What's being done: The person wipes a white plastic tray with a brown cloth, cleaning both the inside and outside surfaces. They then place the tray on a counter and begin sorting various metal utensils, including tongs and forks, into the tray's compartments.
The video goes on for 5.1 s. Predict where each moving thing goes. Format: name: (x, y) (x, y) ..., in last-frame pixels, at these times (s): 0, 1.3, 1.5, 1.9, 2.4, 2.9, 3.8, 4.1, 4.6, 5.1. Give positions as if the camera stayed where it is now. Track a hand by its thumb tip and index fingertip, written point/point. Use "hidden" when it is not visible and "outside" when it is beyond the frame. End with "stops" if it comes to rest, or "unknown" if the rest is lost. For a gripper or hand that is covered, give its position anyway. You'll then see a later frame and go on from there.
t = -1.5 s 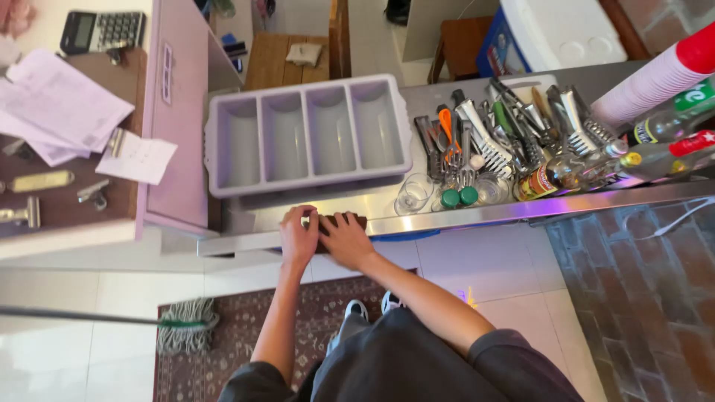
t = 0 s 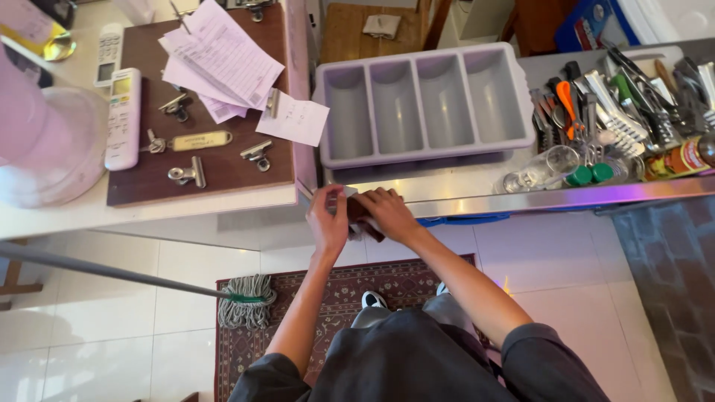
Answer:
grey-white four-compartment plastic tray: (421, 105) (382, 126) (383, 125) (389, 107) (434, 48) (473, 18) (376, 83) (292, 166) (154, 310) outside
brown cloth: (362, 216) (546, 133) (541, 128) (538, 120) (570, 106) (617, 110) (568, 138) (539, 111) (292, 237) (168, 301)
left hand: (340, 193)/(340, 188) (369, 168)/(366, 174) (369, 167)/(367, 172) (373, 153)/(371, 158) (399, 116)/(400, 119) (416, 92)/(393, 87) (345, 199)/(340, 189) (303, 271)/(289, 257) (245, 367)/(204, 372) outside
right hand: (363, 221)/(356, 194) (542, 132)/(559, 110) (536, 126)/(551, 107) (535, 114)/(553, 96) (580, 94)/(592, 83) (595, 100)/(628, 83) (555, 131)/(576, 114) (525, 117)/(557, 90) (298, 251)/(269, 209) (190, 299)/(147, 282)

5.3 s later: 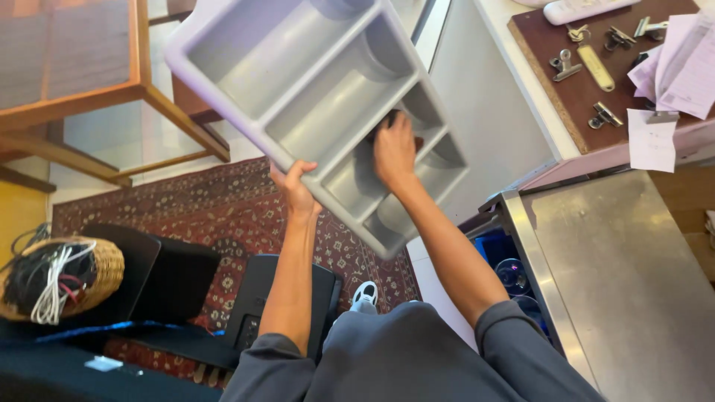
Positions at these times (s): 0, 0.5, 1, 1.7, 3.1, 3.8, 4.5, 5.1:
grey-white four-compartment plastic tray: (330, 117) (320, 107) (337, 96) (313, 103) (334, 93) (328, 90) (376, 129) (393, 127)
brown cloth: (393, 130) (352, 194) (371, 126) (404, 140) (430, 125) (391, 202) (396, 101) (360, 165)
left hand: (308, 164)/(291, 142) (295, 156)/(265, 129) (309, 142)/(252, 82) (274, 132)/(223, 84) (284, 127)/(285, 121) (291, 126)/(283, 117) (333, 145)/(331, 140) (341, 149)/(339, 135)
right hand: (389, 138)/(391, 118) (369, 194)/(355, 190) (365, 138)/(359, 113) (407, 159)/(394, 140) (418, 132)/(419, 114) (393, 192)/(389, 189) (384, 107)/(395, 91) (367, 151)/(355, 149)

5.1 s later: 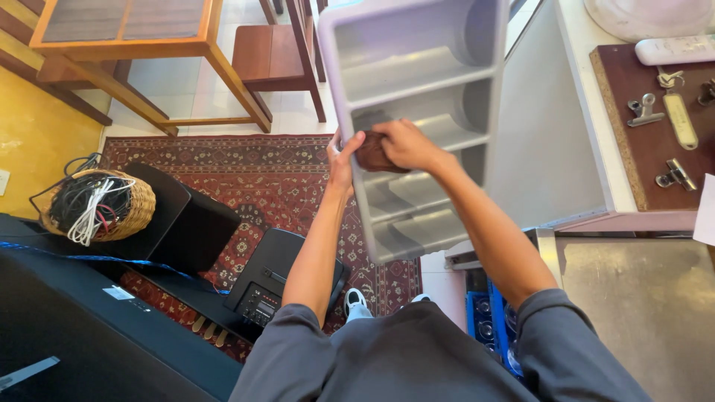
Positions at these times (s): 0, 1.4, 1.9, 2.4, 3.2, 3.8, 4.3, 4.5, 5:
grey-white four-compartment plastic tray: (416, 117) (401, 96) (402, 69) (414, 60) (415, 51) (393, 67) (422, 84) (418, 80) (398, 76)
brown cloth: (378, 153) (415, 97) (418, 97) (440, 39) (445, 50) (449, 58) (390, 39) (390, 52) (430, 17)
left hand: (360, 135)/(358, 120) (351, 108)/(334, 70) (362, 86)/(330, 36) (387, 99)/(358, 34) (390, 106)/(369, 36) (361, 92)/(330, 40) (372, 110)/(346, 63) (368, 104)/(339, 58) (348, 95)/(321, 50)
right hand: (386, 139)/(374, 136) (406, 121)/(410, 95) (419, 99)/(407, 81) (415, 42)/(418, 27) (470, 22)/(479, 1) (469, 23)/(463, 19) (392, 17)/(387, 7) (398, 41)/(397, 39) (437, 31)/outside

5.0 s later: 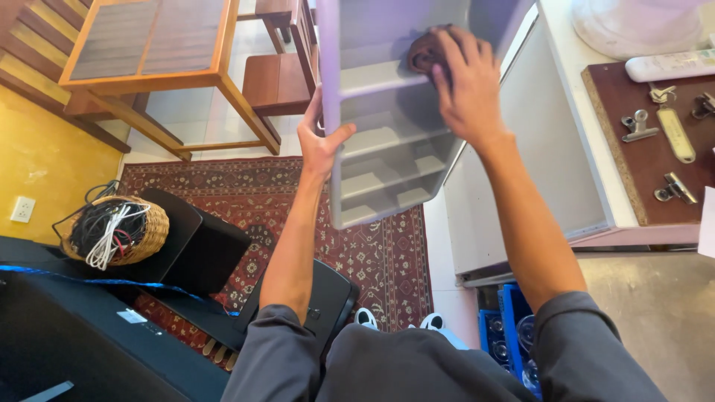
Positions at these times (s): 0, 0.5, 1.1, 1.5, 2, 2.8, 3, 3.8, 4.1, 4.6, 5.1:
grey-white four-compartment plastic tray: (402, 106) (403, 102) (402, 104) (383, 104) (383, 83) (394, 76) (378, 80) (391, 75) (406, 76) (419, 134) (430, 135)
brown cloth: (433, 54) (452, 53) (461, 87) (429, 103) (376, 158) (409, 153) (397, 166) (437, 110) (376, 172) (545, 169) (626, 137)
left hand: (353, 127)/(325, 83) (358, 131)/(332, 77) (361, 109)/(327, 66) (329, 93)/(293, 63) (331, 90)/(289, 56) (342, 92)/(293, 39) (316, 90)/(290, 60) (336, 94)/(306, 60) (365, 116)/(323, 67) (393, 171)/(388, 127) (372, 161)/(361, 112)
right hand: (440, 67)/(441, 30) (448, 65)/(445, 54) (457, 93)/(461, 75) (435, 102)/(437, 91) (367, 162)/(366, 153) (381, 168)/(378, 163) (376, 184)/(372, 184) (405, 142)/(425, 106) (362, 176)/(368, 165) (565, 152)/(537, 127) (646, 150)/(671, 142)

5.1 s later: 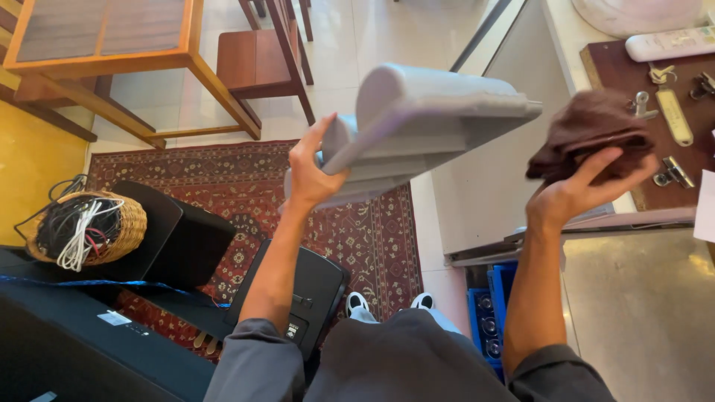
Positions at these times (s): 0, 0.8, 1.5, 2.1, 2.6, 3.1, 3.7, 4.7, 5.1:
grey-white four-compartment plastic tray: (402, 134) (352, 163) (356, 160) (362, 178) (363, 154) (380, 188) (375, 160) (326, 170) (322, 152)
brown cloth: (590, 136) (380, 179) (359, 209) (369, 96) (400, 193) (418, 91) (412, 170) (363, 171) (486, 176)
left hand: (345, 161)/(332, 111) (326, 156)/(325, 151) (336, 143)/(338, 144) (347, 152)/(351, 151) (341, 133)/(349, 130) (352, 168)/(365, 151) (327, 137)/(340, 126) (248, 166)/(269, 148) (211, 168)/(232, 145)
right hand: (608, 149)/(631, 141) (382, 192)/(394, 174) (358, 230)/(355, 198) (371, 100)/(371, 84) (398, 197)/(400, 181) (430, 99)/(414, 103) (414, 173)/(407, 156) (370, 218)/(378, 201) (500, 176)/(484, 162)

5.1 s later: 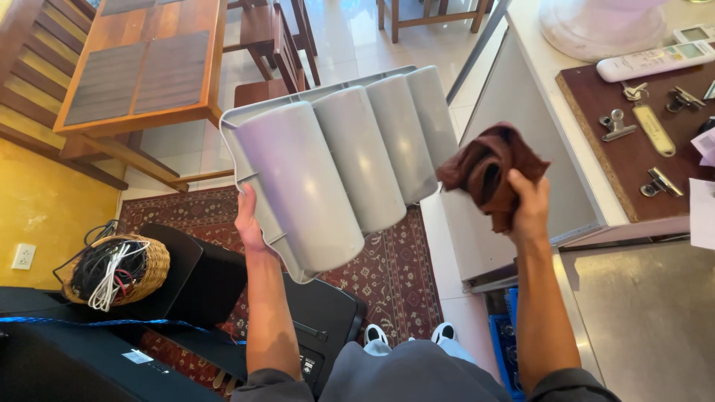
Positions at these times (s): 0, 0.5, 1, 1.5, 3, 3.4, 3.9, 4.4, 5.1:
grey-white four-compartment plastic tray: (341, 165) (370, 189) (361, 170) (395, 157) (364, 182) (365, 178) (365, 173) (389, 185) (387, 194)
brown cloth: (494, 173) (412, 124) (423, 172) (454, 160) (429, 142) (384, 180) (379, 182) (420, 112) (428, 96)
left hand: (245, 184)/(261, 165) (286, 189)/(296, 170) (298, 193)/(298, 175) (404, 237)/(407, 207) (363, 153)/(357, 160) (357, 152)/(360, 160) (346, 151)/(352, 156) (377, 160)/(380, 169) (378, 163)/(379, 170)
right hand: (508, 171)/(491, 160) (411, 122)/(423, 116) (420, 158)/(428, 152) (447, 136)/(433, 139) (418, 152)/(438, 133) (371, 197)/(360, 174) (378, 192)/(365, 172) (408, 119)/(405, 92) (419, 123)/(409, 86)

